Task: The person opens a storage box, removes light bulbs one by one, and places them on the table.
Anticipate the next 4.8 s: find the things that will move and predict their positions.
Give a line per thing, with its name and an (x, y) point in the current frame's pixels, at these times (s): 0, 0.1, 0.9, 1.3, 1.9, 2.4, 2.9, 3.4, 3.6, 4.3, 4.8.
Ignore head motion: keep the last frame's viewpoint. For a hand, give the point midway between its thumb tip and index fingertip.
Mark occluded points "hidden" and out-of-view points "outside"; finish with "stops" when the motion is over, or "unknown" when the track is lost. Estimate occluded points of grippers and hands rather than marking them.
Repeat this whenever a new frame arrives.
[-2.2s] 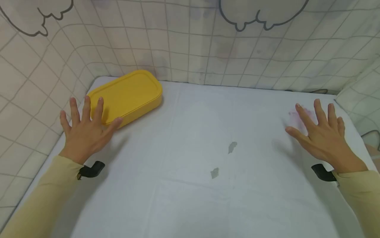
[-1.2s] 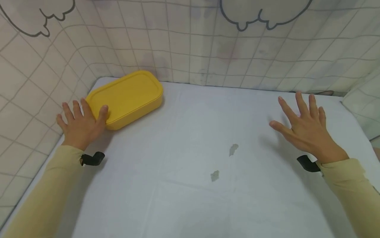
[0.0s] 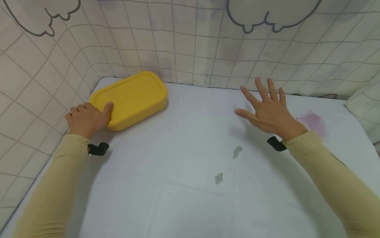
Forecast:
yellow storage box: (129, 105) (130, 106) (140, 111) (140, 112) (142, 115) (141, 116) (145, 118) (155, 121) (158, 124) (184, 131) (202, 138)
yellow box lid: (128, 97) (129, 98) (139, 104) (139, 105) (142, 108) (141, 109) (145, 111) (155, 114) (159, 117) (184, 124) (202, 133)
left hand: (103, 109) (104, 109) (111, 108) (112, 108) (114, 108) (114, 109) (119, 110) (128, 113) (131, 115) (153, 123) (170, 130)

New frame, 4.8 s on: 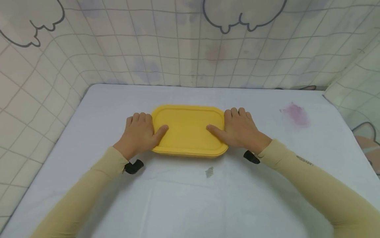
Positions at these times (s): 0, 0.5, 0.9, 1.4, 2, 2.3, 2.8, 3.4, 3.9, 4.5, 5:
yellow storage box: (190, 136) (204, 145) (211, 152) (210, 153) (210, 155) (210, 157) stops
yellow box lid: (190, 130) (204, 140) (211, 148) (210, 149) (210, 151) (210, 154) (210, 157) (210, 157) (212, 149) (210, 135) (207, 116)
left hand: (159, 130) (169, 138) (172, 147) (173, 144) (171, 145) (171, 147) (170, 148) (168, 147) (168, 141) (165, 131) (164, 115)
right hand: (219, 127) (233, 137) (240, 144) (240, 140) (242, 141) (243, 144) (246, 149) (250, 148) (253, 141) (250, 128) (246, 112)

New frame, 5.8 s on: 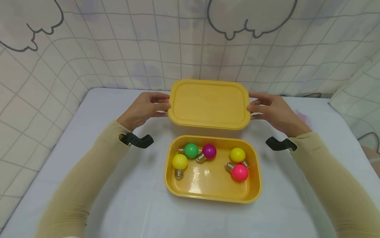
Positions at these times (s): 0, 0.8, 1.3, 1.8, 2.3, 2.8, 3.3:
yellow box lid: (209, 104) (210, 114) (210, 117) stops
left hand: (171, 103) (177, 112) (178, 115) (178, 115) (178, 115) (174, 113) (176, 124)
right hand: (244, 102) (240, 112) (240, 114) (239, 115) (239, 114) (243, 113) (243, 116)

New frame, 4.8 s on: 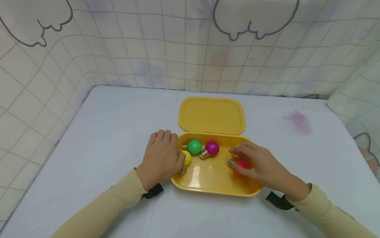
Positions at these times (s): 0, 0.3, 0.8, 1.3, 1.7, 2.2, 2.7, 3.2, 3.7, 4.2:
right hand: (230, 160) (232, 164) (232, 171) (233, 172) (234, 174) (233, 177) (230, 176) (231, 174) (232, 170) (236, 163)

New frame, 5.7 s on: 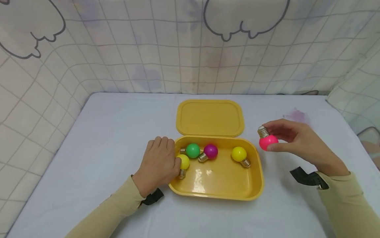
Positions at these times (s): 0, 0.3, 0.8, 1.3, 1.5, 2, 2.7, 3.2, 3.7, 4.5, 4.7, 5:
pink light bulb: (267, 141) (271, 137) (275, 134) (277, 137) (277, 138) (277, 136) (275, 135) (277, 131) stops
right hand: (262, 137) (265, 133) (268, 130) (271, 133) (270, 133) (271, 131) (272, 132) (283, 125) (275, 125) (242, 154) (237, 157) (231, 160)

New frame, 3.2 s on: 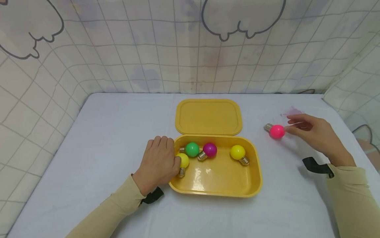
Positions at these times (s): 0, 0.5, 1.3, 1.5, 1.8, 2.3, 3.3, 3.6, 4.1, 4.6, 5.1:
yellow light bulb: (239, 153) (239, 153) (239, 153) (239, 153) (237, 152) (232, 152) (225, 152) (224, 155) (223, 156) stops
right hand: (281, 124) (273, 124) (240, 152) (235, 155) (230, 158) (228, 156) (221, 153) (220, 155) (220, 158) stops

